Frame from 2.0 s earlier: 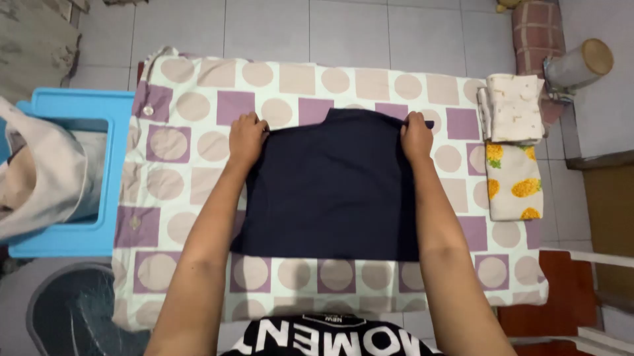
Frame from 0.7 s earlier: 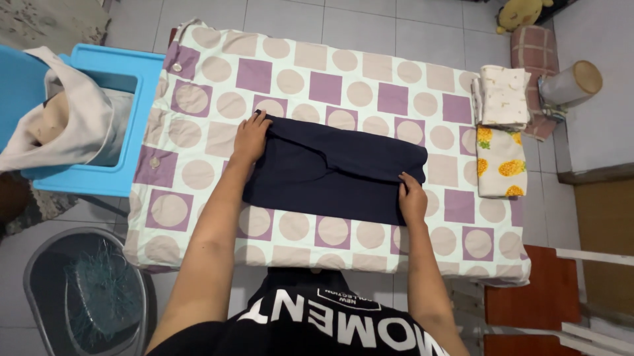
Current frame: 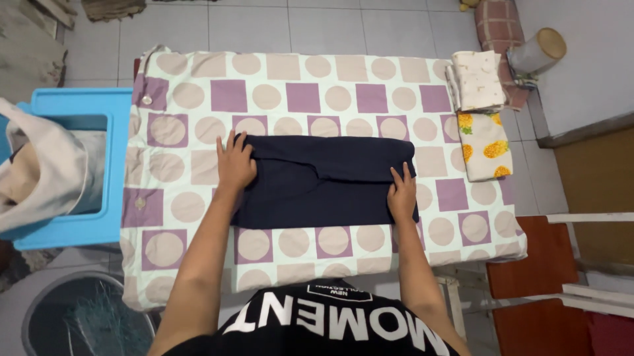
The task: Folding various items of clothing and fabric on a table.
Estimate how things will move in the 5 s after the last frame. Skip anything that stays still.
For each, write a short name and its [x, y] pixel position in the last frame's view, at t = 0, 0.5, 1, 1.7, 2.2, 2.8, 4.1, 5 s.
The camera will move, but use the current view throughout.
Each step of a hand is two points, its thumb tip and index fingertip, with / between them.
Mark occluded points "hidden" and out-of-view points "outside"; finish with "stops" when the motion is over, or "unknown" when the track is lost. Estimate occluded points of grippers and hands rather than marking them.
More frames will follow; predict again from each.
navy blue garment: [325, 182] [323, 182] [331, 178] [338, 178] [340, 178] [340, 184] [336, 177] [329, 147]
left hand: [252, 159]/[252, 150] [335, 169]/[336, 149] [341, 165]/[344, 147] [326, 156]/[319, 136] [290, 150]/[270, 133] [276, 237]/[268, 205] [257, 192]/[251, 186] [250, 125]/[245, 132]
right hand: [395, 183]/[390, 166] [403, 148]/[413, 141] [409, 139]/[417, 132] [347, 152]/[346, 134] [392, 149]/[392, 132] [390, 213]/[383, 192] [422, 192]/[419, 187] [408, 135]/[411, 140]

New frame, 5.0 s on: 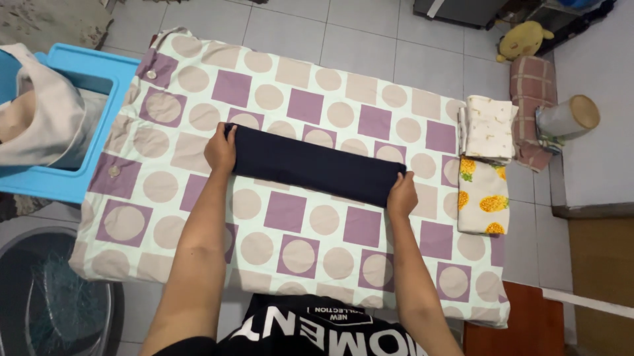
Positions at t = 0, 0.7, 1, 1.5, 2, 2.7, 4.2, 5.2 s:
left hand: [235, 125]/[229, 131] [315, 181]/[322, 165] [290, 166]/[282, 142] [291, 155]/[280, 134] [342, 176]/[346, 157] [257, 221]/[250, 201] [246, 227]/[237, 207] [350, 198]/[355, 175]
right hand: [401, 172]/[404, 177] [319, 171]/[319, 153] [328, 171]/[334, 151] [391, 178]/[422, 174] [392, 174]/[400, 174] [392, 199]/[396, 190] [415, 242]/[412, 246] [485, 262]/[489, 253]

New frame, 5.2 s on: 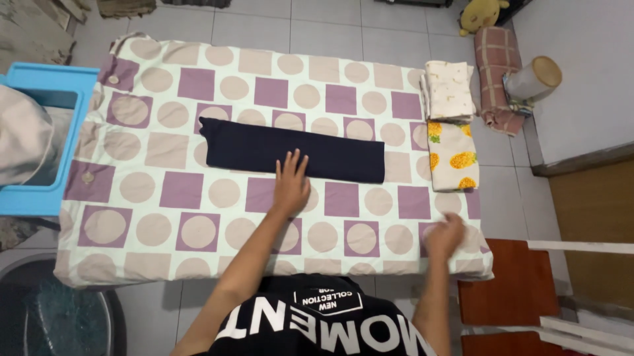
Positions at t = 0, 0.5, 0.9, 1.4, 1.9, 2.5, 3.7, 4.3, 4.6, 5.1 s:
navy blue garment: [294, 152] [293, 149] [290, 149] [275, 145] [271, 141] [272, 139] [264, 139] [266, 141] [268, 140] [293, 142]
left hand: [308, 179]/[309, 156] [316, 175]/[310, 155] [319, 158]/[322, 143] [314, 159]/[320, 135] [309, 183]/[303, 176] [276, 174]/[267, 152] [265, 173]/[236, 146] [225, 129]/[214, 135] [227, 115]/[230, 117] [292, 153]/[297, 127]
right hand: [443, 224]/[446, 215] [369, 155]/[383, 155] [364, 152]/[372, 153] [320, 132]/[327, 121] [270, 134]/[282, 122] [264, 126]/[276, 119] [263, 139]/[271, 115] [265, 141]/[266, 123] [266, 139]/[268, 123] [278, 146]/[279, 134]

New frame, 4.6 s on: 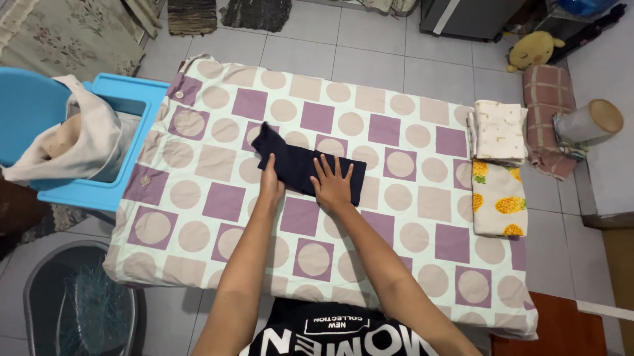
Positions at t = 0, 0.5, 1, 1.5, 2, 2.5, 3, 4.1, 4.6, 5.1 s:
navy blue garment: [309, 171] [334, 177] [330, 175] [327, 175] [326, 174] [324, 175] [328, 179] [421, 216] [507, 189] [503, 196]
left hand: [276, 150]/[278, 150] [334, 191]/[342, 166] [344, 189]/[340, 165] [345, 202]/[338, 172] [336, 202]/[332, 174] [338, 215]/[328, 192] [315, 239]/[316, 214] [289, 232]/[283, 207] stops
right hand: [311, 177]/[314, 159] [322, 185]/[323, 172] [323, 190]/[325, 185] [357, 179]/[371, 157] [309, 171]/[308, 158] [319, 162]/[329, 151] [334, 170]/[356, 158] [437, 226]/[430, 218] [522, 206]/[521, 198] [513, 207]/[508, 201]

